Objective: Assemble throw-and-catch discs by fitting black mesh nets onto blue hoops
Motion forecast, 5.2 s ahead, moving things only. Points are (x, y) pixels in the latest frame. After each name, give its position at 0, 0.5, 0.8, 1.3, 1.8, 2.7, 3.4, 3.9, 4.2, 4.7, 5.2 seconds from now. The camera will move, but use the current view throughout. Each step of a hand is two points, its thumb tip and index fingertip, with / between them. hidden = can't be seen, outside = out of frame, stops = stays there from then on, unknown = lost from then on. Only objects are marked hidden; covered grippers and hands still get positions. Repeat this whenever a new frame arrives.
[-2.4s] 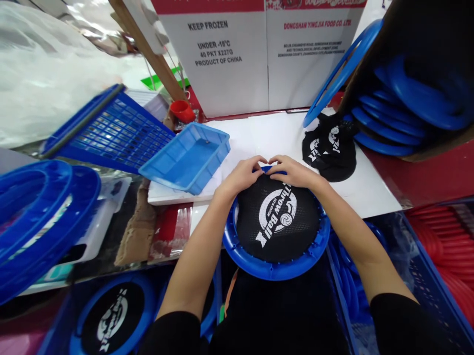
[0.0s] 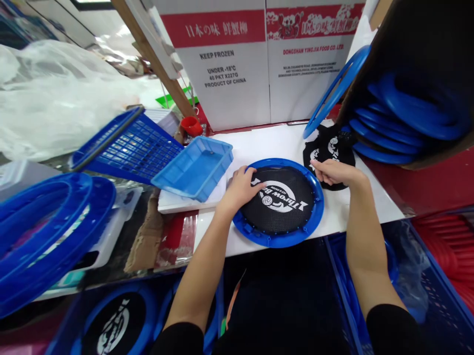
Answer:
blue hoop with black Throw Ball mesh: (277, 201) (281, 218) (281, 227) (279, 226) (280, 226) (282, 228) (281, 229) (280, 228) (279, 228) (280, 228) (278, 233)
left hand: (263, 183)/(258, 173) (273, 187)/(272, 183) (267, 188)/(267, 189) (264, 182)/(263, 183) (259, 183)/(262, 181) (270, 182)/(272, 185) (268, 179)/(271, 177) (266, 181)/(271, 182) (267, 180)/(271, 181) (268, 178)/(271, 179) (271, 183)/(273, 187)
right hand: (307, 160)/(320, 180) (281, 191)/(279, 184) (284, 185)/(286, 186) (281, 177)/(283, 180) (281, 176)/(282, 180) (276, 185)/(276, 186) (275, 178)/(276, 180) (277, 179)/(275, 182) (277, 177)/(275, 181) (276, 177)/(275, 179) (276, 184)/(274, 186)

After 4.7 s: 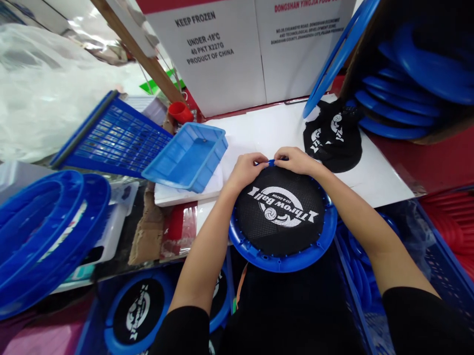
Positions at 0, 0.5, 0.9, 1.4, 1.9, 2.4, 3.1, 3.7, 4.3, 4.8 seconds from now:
blue hoop with black Throw Ball mesh: (282, 214) (280, 219) (277, 213) (276, 208) (273, 209) (272, 211) (276, 203) (282, 205) (291, 223) (308, 230)
plain blue cover ring: (341, 55) (341, 55) (341, 55) (338, 75) (375, 115) (298, 204) (286, 213) (283, 227) (286, 276) (295, 282)
left hand: (267, 163)/(270, 164) (270, 169)/(272, 173) (258, 166)/(261, 158) (254, 168)/(267, 163) (252, 170)/(267, 163) (228, 195)/(230, 187) (279, 255)/(271, 229) (289, 240)/(284, 196) (315, 283)/(302, 220) (321, 294)/(321, 238)
right hand: (275, 162)/(274, 164) (276, 169)/(274, 172) (316, 113)/(320, 112) (305, 116)/(311, 105) (341, 194)/(341, 176) (333, 250)/(339, 232) (334, 310)/(324, 296) (359, 241)/(335, 190) (347, 285)/(319, 270) (349, 307)/(293, 278)

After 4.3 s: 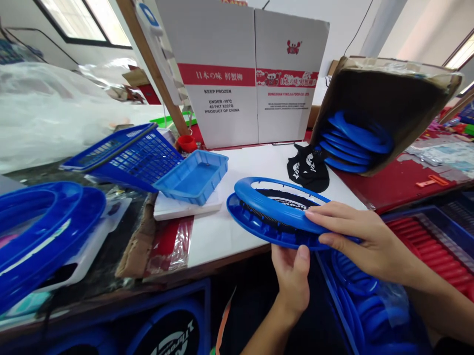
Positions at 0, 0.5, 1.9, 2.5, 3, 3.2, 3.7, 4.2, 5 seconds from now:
blue hoop with black Throw Ball mesh: (283, 221) (296, 225) (292, 226) (293, 225) (293, 226) (294, 223) (305, 216) (291, 218) (278, 224)
plain blue cover ring: (289, 203) (292, 214) (285, 219) (282, 219) (281, 219) (280, 216) (292, 213) (289, 212) (283, 216)
left hand: (303, 243)/(291, 214) (308, 257)/(306, 226) (338, 254)/(322, 226) (335, 251)/(327, 234) (335, 253)/(327, 239) (335, 253)/(326, 235) (304, 232)/(312, 233) (295, 245)/(291, 253) (285, 258)/(283, 262)
right hand: (321, 235)/(303, 214) (324, 252)/(290, 231) (336, 249)/(321, 228) (338, 253)/(323, 230) (340, 254)/(325, 237) (341, 256)/(322, 235) (329, 254)/(313, 241) (310, 261)/(302, 256) (324, 232)/(330, 225)

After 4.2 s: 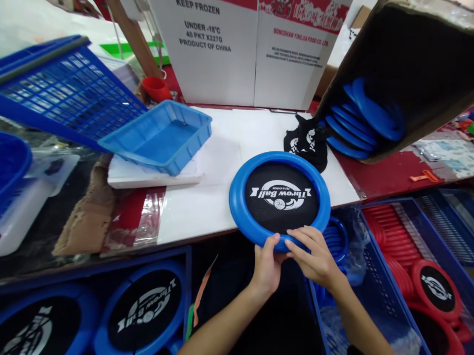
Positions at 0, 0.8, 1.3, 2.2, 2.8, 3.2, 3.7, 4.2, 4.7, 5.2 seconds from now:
blue hoop with black Throw Ball mesh: (280, 200) (267, 203) (267, 206) (262, 213) (265, 218) (269, 222) (247, 234) (265, 262) (258, 266) (276, 263)
plain blue cover ring: (280, 199) (267, 202) (268, 205) (263, 212) (265, 217) (269, 221) (249, 244) (266, 269) (258, 273) (276, 270)
left hand: (281, 232)/(275, 238) (268, 241)/(265, 243) (264, 249)/(259, 246) (235, 242)/(223, 238) (239, 239)/(228, 233) (242, 242)/(231, 236) (221, 259)/(203, 251) (240, 271)/(243, 264) (260, 279)/(261, 257) (264, 278)/(266, 255)
right hand: (293, 248)/(286, 243) (312, 219)/(319, 211) (317, 217)/(306, 215) (308, 225)/(301, 216) (312, 224)/(305, 217) (317, 222)/(310, 218) (336, 231)/(347, 215) (290, 269)/(280, 245) (273, 274)/(265, 256) (297, 273)/(289, 246)

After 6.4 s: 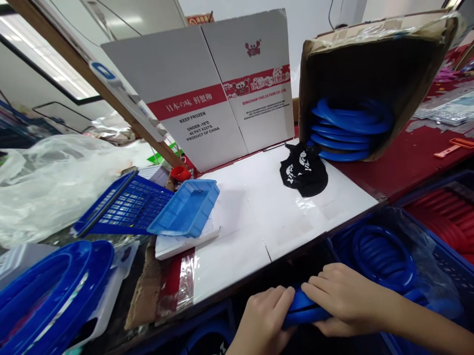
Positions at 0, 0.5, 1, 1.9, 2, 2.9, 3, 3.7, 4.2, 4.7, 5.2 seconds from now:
blue hoop with black Throw Ball mesh: (301, 302) (292, 315) (302, 331) (310, 331) (308, 333) (277, 291) (277, 290) (275, 301) (273, 282) (288, 291) (287, 296)
plain blue cover ring: (304, 316) (297, 332) (302, 334) (310, 334) (308, 336) (277, 295) (277, 295) (275, 304) (273, 287) (289, 306) (288, 309)
left hand: (287, 310)/(297, 297) (281, 326)/(285, 300) (290, 320)/(285, 279) (295, 294)/(289, 292) (296, 292)/(290, 291) (257, 272)/(260, 282) (257, 265)/(260, 280) (249, 254)/(256, 268) (212, 286)/(234, 281) (289, 323)/(278, 286) (288, 328)/(277, 296)
right hand: (314, 322)/(308, 298) (312, 338)/(303, 303) (302, 322)/(297, 284) (304, 311)/(303, 288) (304, 311)/(304, 289) (272, 304)/(280, 281) (271, 297)/(280, 280) (260, 282)/(273, 271) (303, 288)/(295, 261) (309, 309)/(307, 293) (308, 316)/(309, 297)

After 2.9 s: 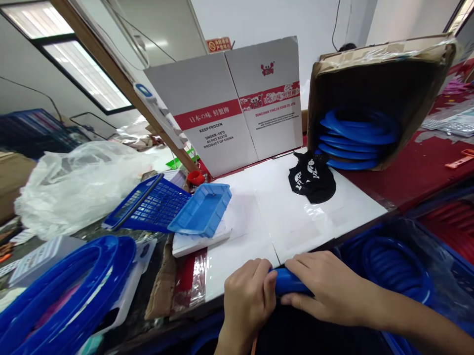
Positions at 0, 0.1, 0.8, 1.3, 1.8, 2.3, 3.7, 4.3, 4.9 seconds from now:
blue hoop with black Throw Ball mesh: (287, 288) (288, 288) (285, 301) (283, 280) (298, 290) (297, 296) (293, 290) stops
plain blue cover ring: (287, 292) (288, 292) (285, 303) (283, 285) (299, 304) (298, 308) (293, 293) stops
left hand: (270, 267)/(271, 279) (271, 261)/(271, 277) (260, 253)/(265, 269) (230, 277)/(246, 278) (300, 319)/(289, 285) (298, 324)/(287, 295) (278, 246)/(280, 265) (289, 271)/(288, 258) (287, 280)/(290, 259)
right hand: (283, 301)/(290, 281) (282, 295)/(289, 280) (270, 281)/(282, 272) (312, 288)/(304, 262) (318, 309)/(316, 293) (317, 316)/(318, 298) (294, 281)/(300, 267) (290, 271)/(296, 266) (294, 282)/(294, 268)

